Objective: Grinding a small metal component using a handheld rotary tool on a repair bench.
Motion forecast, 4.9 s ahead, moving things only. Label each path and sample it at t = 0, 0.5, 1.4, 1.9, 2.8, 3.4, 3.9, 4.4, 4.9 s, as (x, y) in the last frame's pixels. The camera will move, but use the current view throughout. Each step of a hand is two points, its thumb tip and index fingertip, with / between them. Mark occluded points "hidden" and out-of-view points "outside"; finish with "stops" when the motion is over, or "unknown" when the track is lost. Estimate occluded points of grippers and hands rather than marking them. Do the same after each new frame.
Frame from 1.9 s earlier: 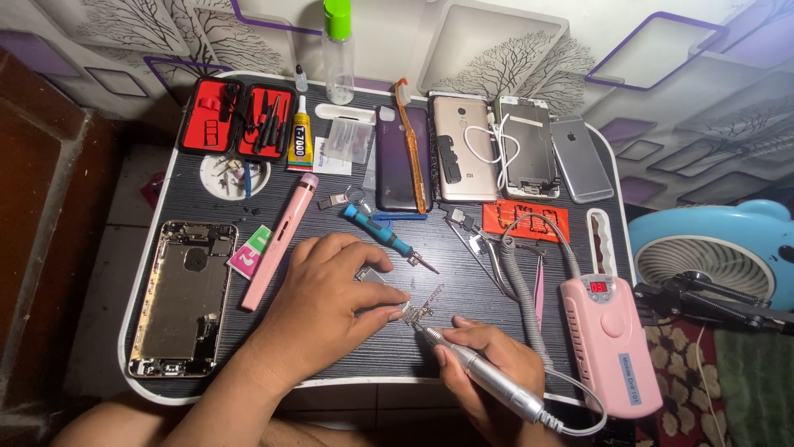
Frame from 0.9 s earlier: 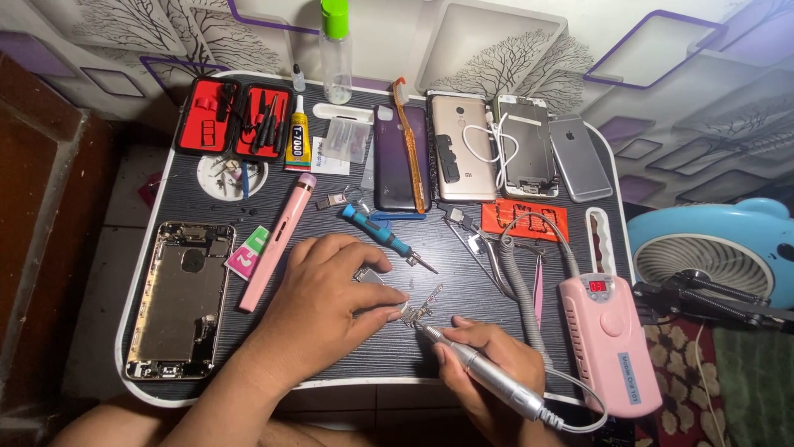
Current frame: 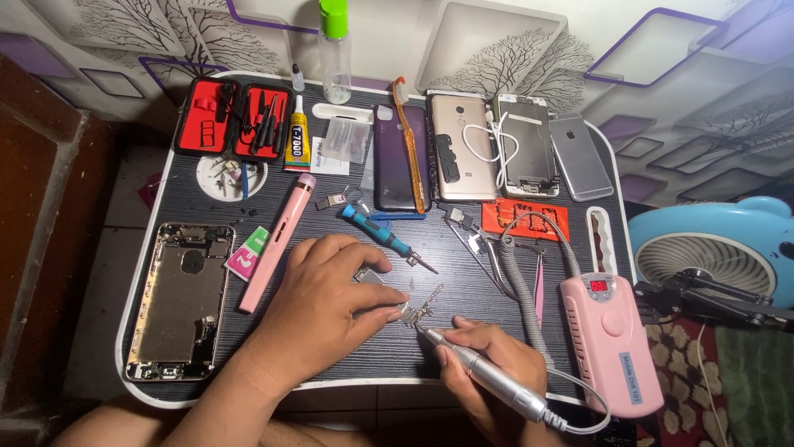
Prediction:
silver rotary tool handpiece: (494, 377) (494, 378) (490, 374) (492, 372) (496, 369) (494, 371) (494, 371) (493, 371) (512, 366)
right hand: (440, 351)/(449, 341) (440, 350)/(450, 340) (440, 350)/(445, 336) (442, 346)/(449, 334) (444, 347)/(450, 336) (441, 347)/(448, 335) (443, 348)/(447, 336) (442, 347)/(448, 333) (460, 343)/(461, 326)

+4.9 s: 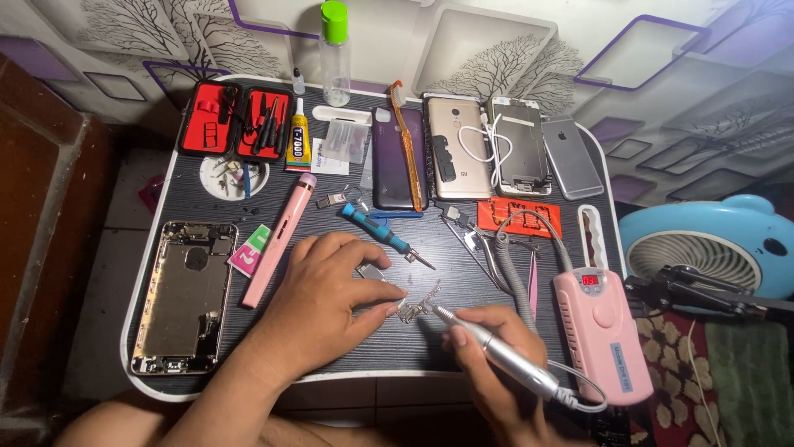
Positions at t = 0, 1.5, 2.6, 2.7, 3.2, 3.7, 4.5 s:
silver rotary tool handpiece: (506, 355) (494, 320) (485, 311) stops
small metal phone component: (401, 303) (378, 289) (386, 293) stops
left hand: (394, 310)/(402, 298) (379, 294)/(378, 277) (383, 303)/(390, 287) stops
right hand: (456, 333)/(456, 318) (438, 311)/(444, 312) (431, 304)/(436, 305) stops

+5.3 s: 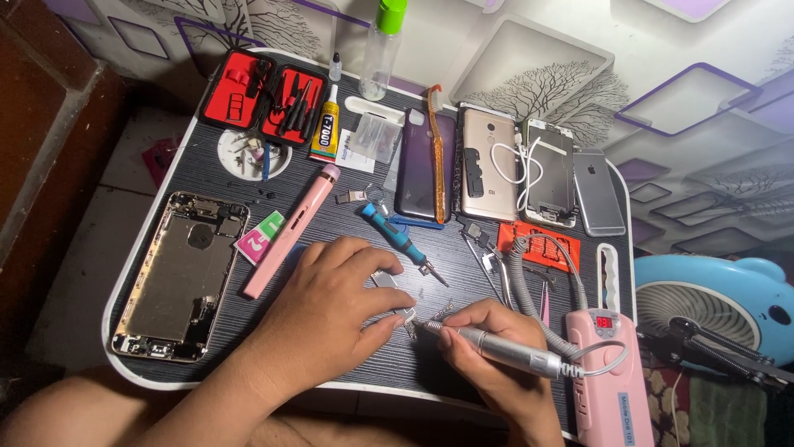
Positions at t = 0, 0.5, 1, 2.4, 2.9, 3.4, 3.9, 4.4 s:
left hand: (400, 321)/(407, 305) (399, 321)/(407, 305) (389, 308)/(407, 306) stops

